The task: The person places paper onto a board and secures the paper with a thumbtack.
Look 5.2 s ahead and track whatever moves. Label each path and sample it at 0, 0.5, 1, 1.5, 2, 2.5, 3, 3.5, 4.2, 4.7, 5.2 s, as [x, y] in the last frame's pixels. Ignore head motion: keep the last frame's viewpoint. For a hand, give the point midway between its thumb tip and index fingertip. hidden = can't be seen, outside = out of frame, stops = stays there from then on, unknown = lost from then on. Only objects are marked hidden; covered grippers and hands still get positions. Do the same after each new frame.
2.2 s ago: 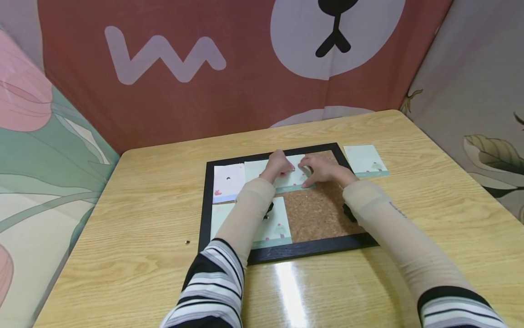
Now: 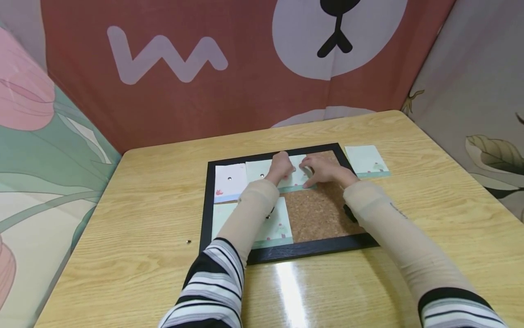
left hand: [294, 168] [295, 168] [295, 167] [294, 172] [279, 173] [262, 176] [252, 176] [248, 178] [249, 183] stops
right hand: [303, 176] [304, 176] [303, 175] [303, 176] [301, 177] [302, 176] [309, 172] [331, 158] [370, 158] [377, 165] [375, 170]

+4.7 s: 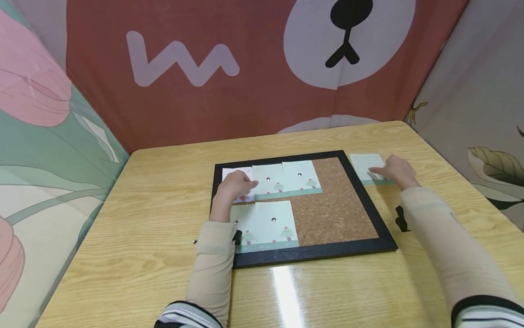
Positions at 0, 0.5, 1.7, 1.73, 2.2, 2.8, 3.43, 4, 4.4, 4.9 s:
pale green note paper: [370, 169] [371, 170] [376, 172] [376, 172] [379, 169] [377, 159] [349, 173] [323, 205] [321, 210] [320, 214]
right hand: [382, 172] [380, 177] [391, 171] [391, 171] [393, 164] [393, 155] [367, 166] [337, 195] [334, 202] [333, 206]

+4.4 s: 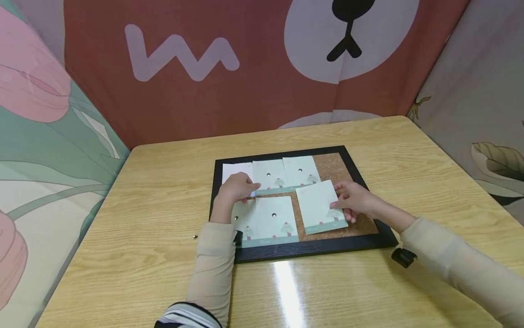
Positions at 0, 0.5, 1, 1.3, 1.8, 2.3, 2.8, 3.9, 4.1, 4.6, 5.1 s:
pale green note paper: [321, 207] [320, 211] [318, 214] stops
right hand: [334, 198] [333, 203] [331, 208] [329, 208] [328, 209] [328, 210] [327, 208] [311, 224] stops

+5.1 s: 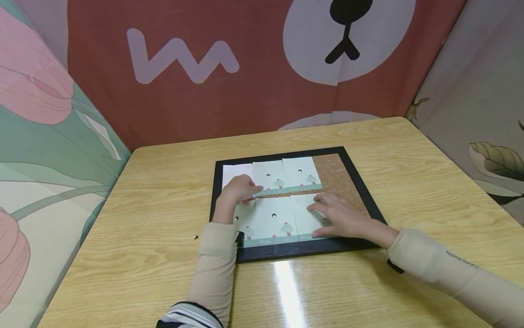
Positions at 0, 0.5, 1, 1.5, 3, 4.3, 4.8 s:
left hand: [261, 191] [255, 187] [244, 191] [230, 200] [198, 238] [196, 219] [217, 199]

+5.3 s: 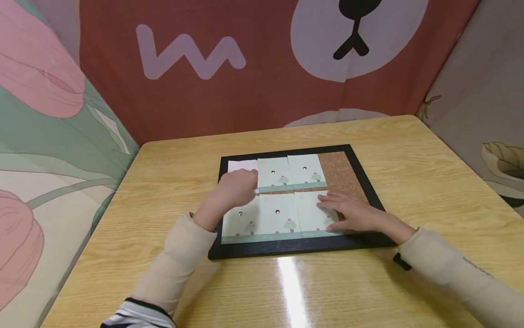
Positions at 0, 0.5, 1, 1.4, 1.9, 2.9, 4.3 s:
metal thumbtack: hidden hidden [313, 195] [314, 201] [316, 206] [314, 207] hidden
left hand: [257, 187] [291, 192] [313, 196] [314, 201] [314, 205] [313, 207] unknown

